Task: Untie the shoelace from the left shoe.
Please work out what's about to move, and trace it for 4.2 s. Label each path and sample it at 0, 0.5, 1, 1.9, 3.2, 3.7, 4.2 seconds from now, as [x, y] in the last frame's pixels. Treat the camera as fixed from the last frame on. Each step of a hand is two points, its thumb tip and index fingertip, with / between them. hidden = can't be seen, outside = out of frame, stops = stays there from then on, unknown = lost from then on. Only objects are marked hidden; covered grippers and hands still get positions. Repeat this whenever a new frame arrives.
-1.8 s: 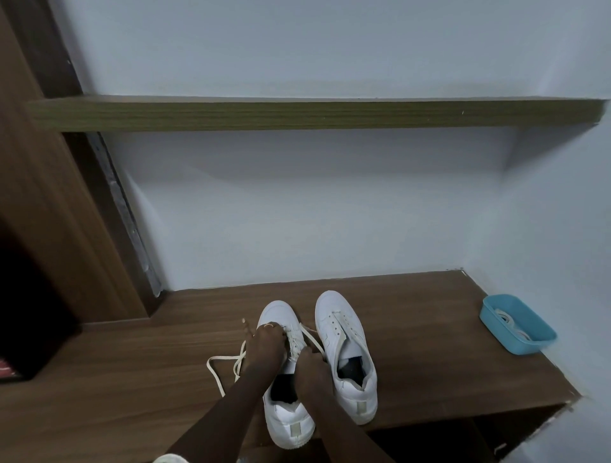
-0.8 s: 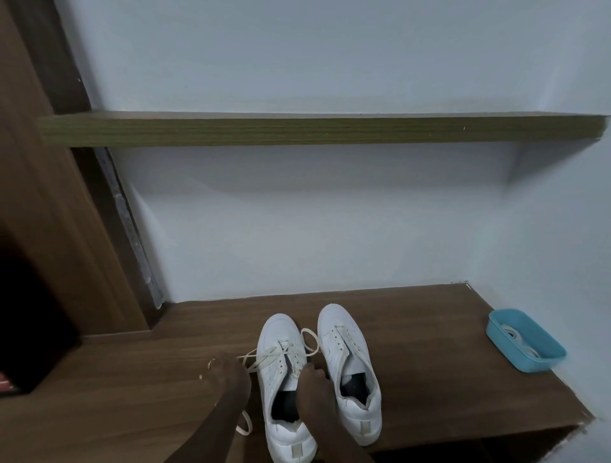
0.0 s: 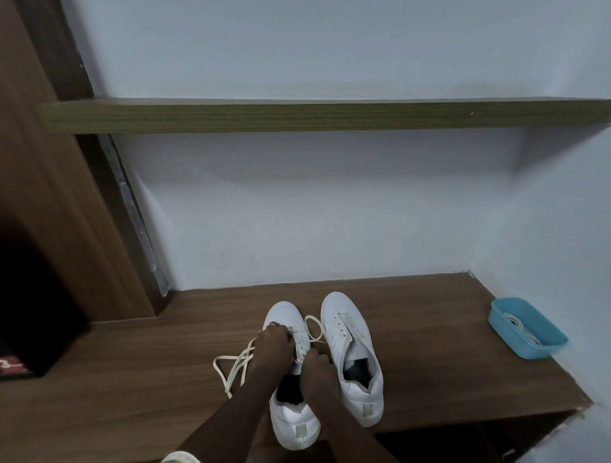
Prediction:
cream shoelace: [241, 361] [240, 361] [227, 373] [239, 364] [222, 370] [235, 366] [226, 373]
left hand: [287, 333]/[287, 339] [286, 330]/[286, 326] [252, 341]/[254, 347] [286, 330]/[287, 330] [256, 337]/[250, 328] [288, 332]/[287, 332] [271, 346]/[270, 341]

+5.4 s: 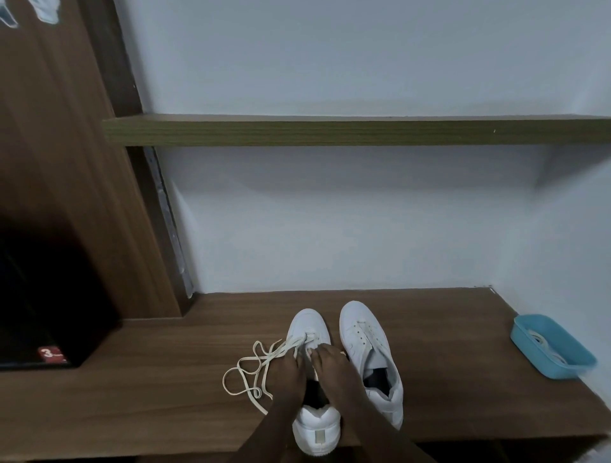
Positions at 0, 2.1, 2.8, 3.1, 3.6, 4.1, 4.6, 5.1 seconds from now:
left hand: [299, 347]/[299, 345] [300, 354]/[298, 346] [297, 356]/[297, 347] [294, 357]/[292, 346] [294, 358]/[296, 346] [291, 358]/[290, 339] [291, 360]/[293, 347] [290, 364]/[292, 343]
right hand: [311, 359]/[311, 357] [340, 334]/[335, 333] [323, 332]/[322, 328] [364, 327]/[359, 329] [310, 338]/[308, 336] [361, 327]/[359, 333] [311, 341]/[308, 339] [351, 329]/[351, 334]

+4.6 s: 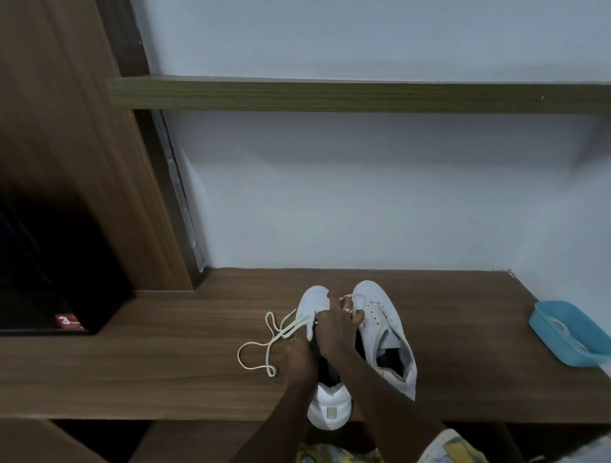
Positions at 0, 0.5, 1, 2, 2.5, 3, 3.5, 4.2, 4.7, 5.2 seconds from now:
left hand: [303, 337]/[305, 325] [302, 341]/[304, 321] [307, 335]/[306, 323] [303, 338]/[305, 320] [305, 333]/[306, 322] [305, 332]/[306, 320] [303, 334]/[302, 321] [310, 313]/[318, 321] [298, 313]/[302, 323] [290, 309]/[304, 319]
right hand: [324, 320]/[321, 318] [365, 309]/[364, 314] [321, 316]/[319, 314] [354, 316]/[357, 309] [327, 315]/[321, 313] [321, 323]/[318, 318] [342, 317]/[348, 316] [322, 347]/[340, 322] stops

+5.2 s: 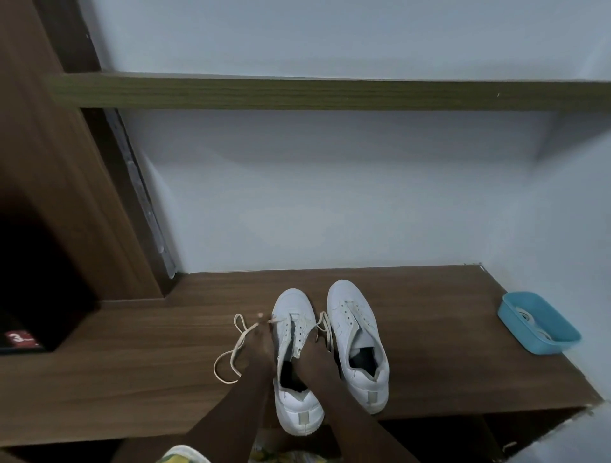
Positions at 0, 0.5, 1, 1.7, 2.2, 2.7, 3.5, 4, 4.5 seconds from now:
cream shoelace: [241, 340] [238, 339] [237, 339] [232, 343] [235, 344] [234, 341] hidden hidden [228, 345]
left hand: [261, 313]/[277, 323] [265, 321]/[268, 326] [286, 316]/[291, 325] [251, 321]/[261, 326] [271, 323]/[273, 331] [285, 313]/[286, 326] unknown
right hand: [298, 350]/[317, 322] [296, 350]/[319, 323] [296, 348]/[319, 322] [293, 350]/[316, 323] [311, 340]/[310, 328] [314, 342]/[310, 330] unknown

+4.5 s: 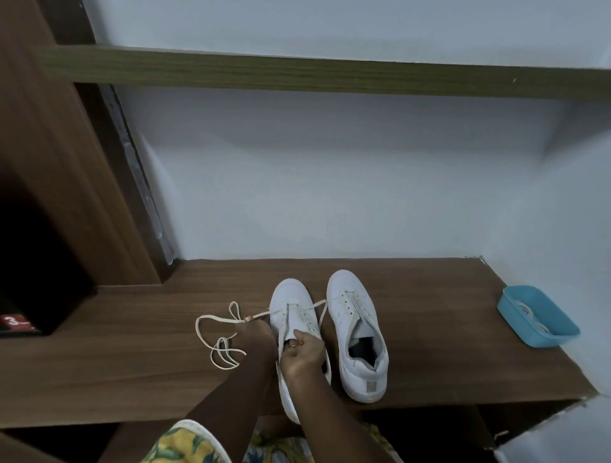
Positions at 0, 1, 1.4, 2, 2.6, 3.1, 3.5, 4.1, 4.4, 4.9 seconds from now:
white sneaker: [298, 346] [299, 345] [298, 344] [297, 348] [296, 349] [296, 350] [296, 349] [298, 337] [301, 328] [303, 322]
left hand: [249, 319]/[249, 328] [284, 301]/[289, 320] [254, 316]/[250, 320] [287, 307]/[287, 315] [269, 308]/[275, 322] [281, 307]/[287, 325] [253, 311]/[251, 325] [241, 323]/[239, 329] [220, 319]/[211, 325] [230, 319]/[220, 312]
right hand: [295, 336]/[298, 329] [303, 313]/[287, 314] [298, 316]/[288, 320] [291, 316]/[291, 328] [303, 347]/[299, 329] [305, 321]/[298, 322] [311, 323]/[302, 319] [313, 311]/[306, 304] [286, 316]/[288, 310] [235, 355]/[233, 299]

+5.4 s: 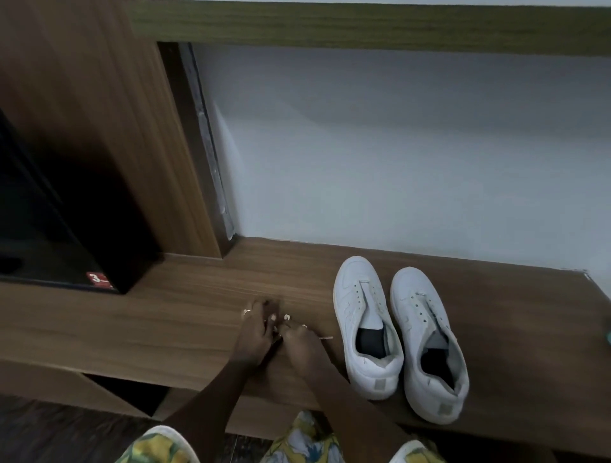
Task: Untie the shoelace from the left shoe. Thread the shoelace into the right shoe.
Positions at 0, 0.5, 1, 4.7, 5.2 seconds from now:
cream shoelace: [283, 325] [318, 316] [524, 367] hidden [506, 336]
blue plastic basket: [608, 338] [608, 338] [608, 338] hidden [468, 334]
left hand: [274, 314]/[271, 300] [317, 287]/[322, 285] [535, 406]/[532, 387] unknown
right hand: [286, 328]/[280, 322] [312, 301]/[306, 298] [518, 363]/[507, 344] unknown

